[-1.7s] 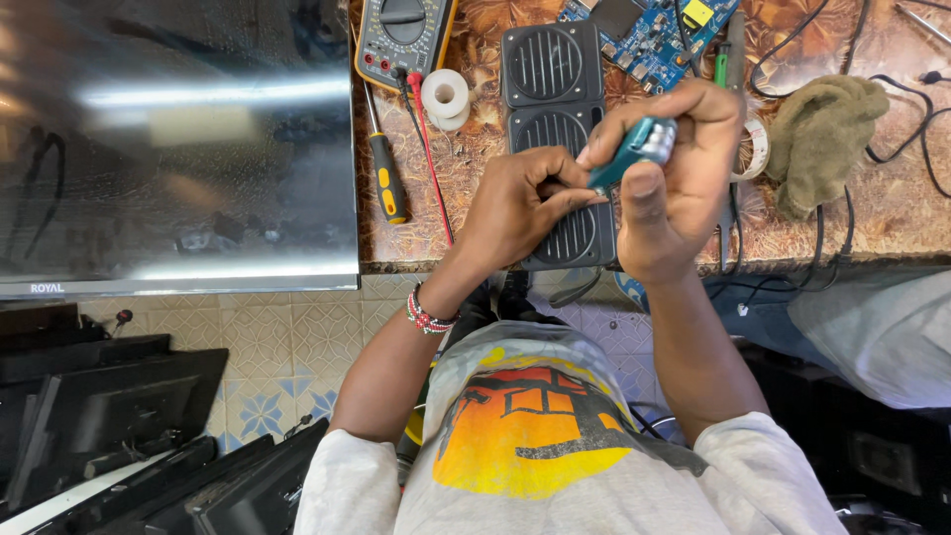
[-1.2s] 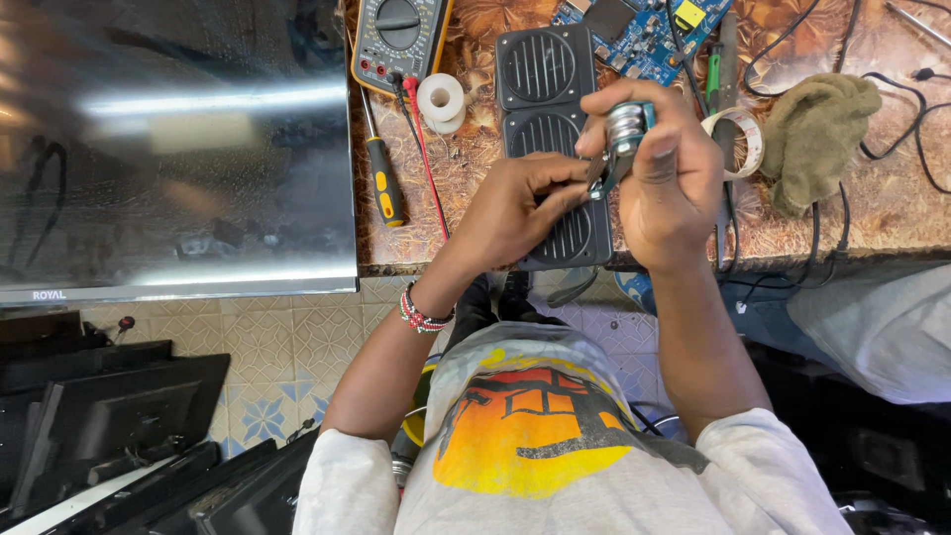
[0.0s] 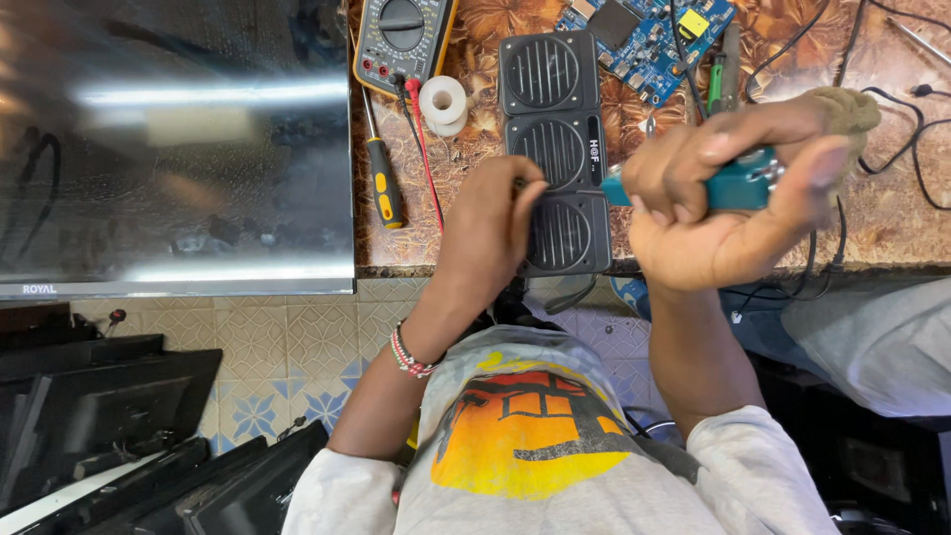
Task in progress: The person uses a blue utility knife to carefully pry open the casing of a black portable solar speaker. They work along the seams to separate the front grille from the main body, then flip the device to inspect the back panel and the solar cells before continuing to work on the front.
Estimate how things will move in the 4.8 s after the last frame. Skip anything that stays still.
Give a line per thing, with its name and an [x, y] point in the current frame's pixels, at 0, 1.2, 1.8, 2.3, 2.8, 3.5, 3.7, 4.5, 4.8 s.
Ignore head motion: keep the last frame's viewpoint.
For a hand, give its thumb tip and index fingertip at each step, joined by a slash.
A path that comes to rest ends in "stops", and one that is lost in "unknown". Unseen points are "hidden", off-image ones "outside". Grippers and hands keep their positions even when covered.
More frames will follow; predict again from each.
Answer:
teal folding screwdriver tool: [698, 184] [506, 175] [491, 182] [523, 183] [518, 201] [513, 222] [533, 205] [597, 204] [715, 165]
left hand: [540, 183]/[536, 181] [478, 185]/[494, 152] [513, 207]/[537, 189] [528, 208]/[526, 202] [526, 209]/[517, 210] [514, 213]/[536, 212] [522, 215]/[529, 203] [525, 213]/[521, 205] [489, 192]/[486, 197]
right hand: [829, 162]/[717, 151] [565, 134]/[540, 154] [536, 172]/[505, 142] [521, 162]/[532, 155] [577, 218]/[549, 227] [529, 217]/[549, 196] [519, 236]/[531, 174] [577, 225]/[576, 184] [705, 177]/[755, 166]

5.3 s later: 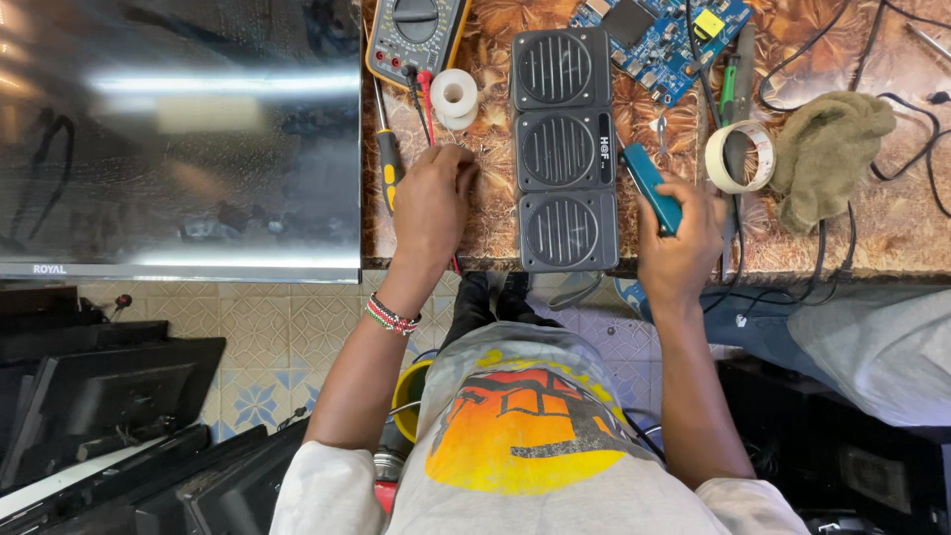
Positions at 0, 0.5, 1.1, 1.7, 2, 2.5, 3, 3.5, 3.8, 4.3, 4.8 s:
black portable speaker: [565, 150] [565, 150] [568, 145] [568, 166] [572, 170] [580, 166] [557, 166] stops
left hand: [474, 168]/[467, 161] [555, 267]/[520, 190] [571, 257]/[531, 182] [554, 242]/[512, 170] [563, 231]/[515, 165] [574, 216]/[522, 151] [530, 207]/[498, 146] [526, 207]/[492, 144] [546, 225]/[503, 151] [533, 237]/[500, 164] [508, 277]/[526, 155]
right hand: [641, 192]/[664, 186] [580, 276]/[625, 208] [591, 270]/[646, 209] [579, 296]/[658, 239] [582, 303]/[673, 239] [562, 312]/[670, 212] [542, 289]/[641, 240] [577, 293]/[637, 215] [593, 319]/[661, 230] [593, 316]/[637, 231] [565, 310]/[638, 220]

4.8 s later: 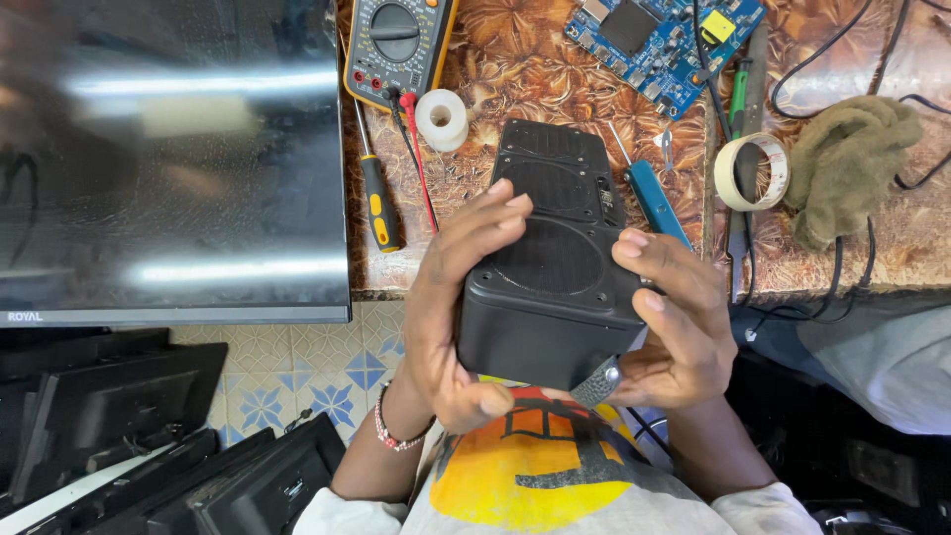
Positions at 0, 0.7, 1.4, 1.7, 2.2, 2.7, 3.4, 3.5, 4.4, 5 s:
black portable speaker: [551, 241] [541, 260] [550, 285] [560, 286] [566, 238] [548, 178] stops
left hand: [496, 407]/[516, 232] [464, 350]/[508, 267] [455, 360]/[519, 295] [478, 387]/[524, 319] [533, 379]/[492, 266] [533, 313]/[505, 245] [451, 205]/[446, 206] [464, 232]/[471, 234] [482, 348]/[494, 352] [500, 341]/[513, 334]
right hand: [566, 388]/[647, 299] [541, 403]/[623, 317] [539, 408]/[627, 325] [541, 421]/[679, 323] [562, 369]/[624, 328] [561, 333]/[598, 252] [638, 232]/[673, 202] [654, 266]/[666, 242] [574, 351]/[576, 352] [531, 357]/[526, 355]

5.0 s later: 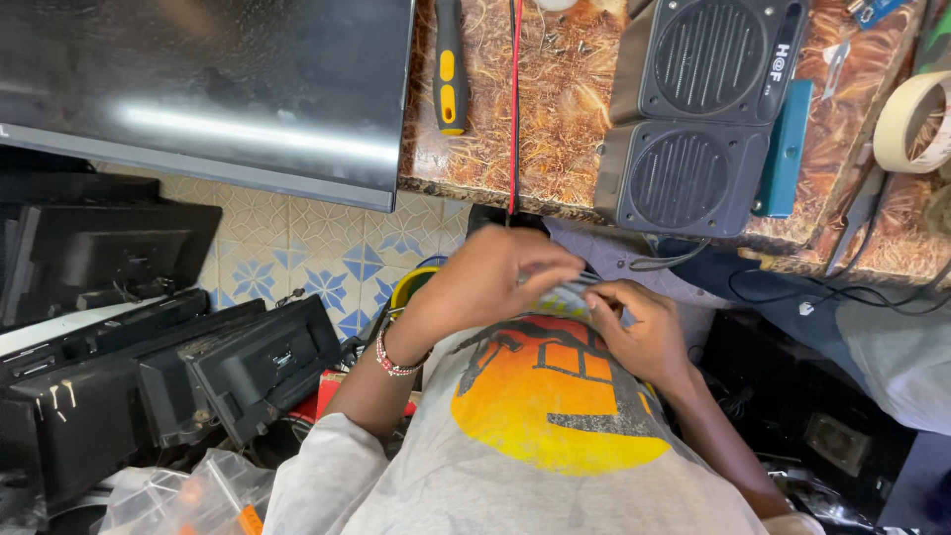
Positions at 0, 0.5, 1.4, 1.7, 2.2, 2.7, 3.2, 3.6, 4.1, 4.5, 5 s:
left hand: [574, 275]/[589, 270] [583, 81]/[586, 76] [653, 302]/[650, 273] [635, 311]/[639, 294] [569, 142]/[573, 104] [536, 122]/[539, 86] [550, 119]/[547, 100] [563, 105]/[555, 101] [551, 97]/[532, 95] [538, 122]/[534, 103] [562, 118]/[549, 110]
right hand: [590, 295]/[584, 293] [600, 303]/[593, 303] [648, 315]/[680, 296] [653, 320]/[664, 308] [750, 236]/[744, 234] [736, 239]/[738, 240] [737, 241]/[737, 238] [720, 251]/[727, 231] [751, 254]/[760, 233] [742, 266]/[742, 252] [732, 276]/[727, 267]

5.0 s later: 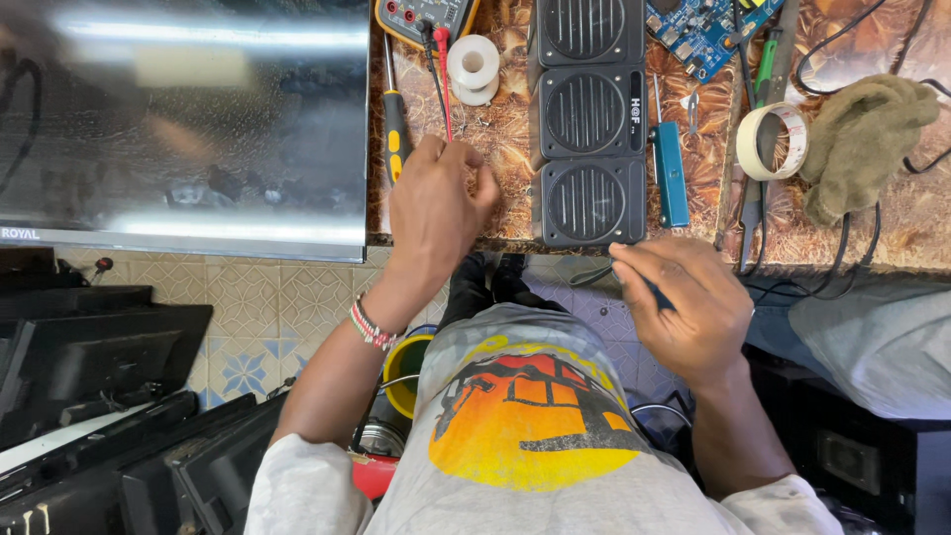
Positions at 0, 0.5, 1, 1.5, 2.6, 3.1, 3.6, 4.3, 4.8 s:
teal folding screwdriver tool: [670, 172] [670, 172] [670, 172] [670, 172] [800, 204] [743, 239] [739, 237] [709, 261] [684, 245]
left hand: [482, 169]/[471, 164] [544, 296]/[550, 282] [544, 250]/[545, 211] [546, 252]/[543, 209] [587, 249]/[583, 217] [629, 247]/[623, 226] [628, 244]/[625, 226] [625, 245]/[626, 227] [647, 242]/[650, 243]
right hand: [618, 261]/[611, 254] [556, 289]/[550, 286] [557, 234]/[559, 240] [554, 260]/[547, 235] [821, 215]/[844, 178] [768, 263]/[775, 212] [751, 257]/[763, 213] [700, 304]/[716, 242] [828, 260]/[696, 240]

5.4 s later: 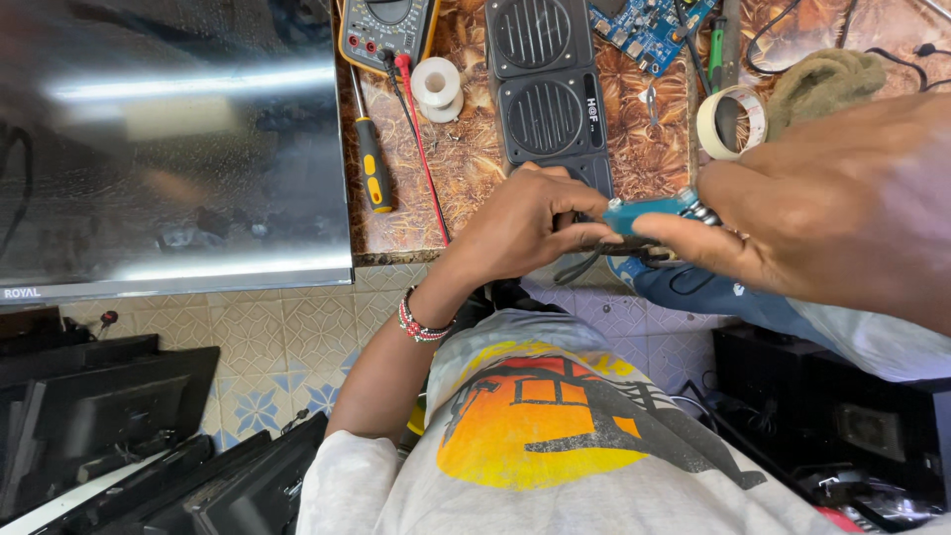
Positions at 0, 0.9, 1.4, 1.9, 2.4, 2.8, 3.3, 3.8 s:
teal folding screwdriver tool: [657, 215] [654, 220] [663, 228] [629, 214] [572, 203] [568, 202] [565, 211] [573, 209]
left hand: [618, 237]/[607, 238] [609, 226]/[608, 244] [610, 229]/[621, 236] [594, 226]/[612, 222] [540, 244]/[554, 231] [539, 239]/[555, 229] [538, 241]/[553, 231] [529, 237]/[536, 226]
right hand: [652, 247]/[784, 228] [654, 284]/[774, 228] [666, 287]/[745, 214] [592, 237]/[625, 182] [597, 220]/[584, 184] [596, 217]/[577, 179] [578, 241]/[567, 180] [586, 312]/[517, 235]

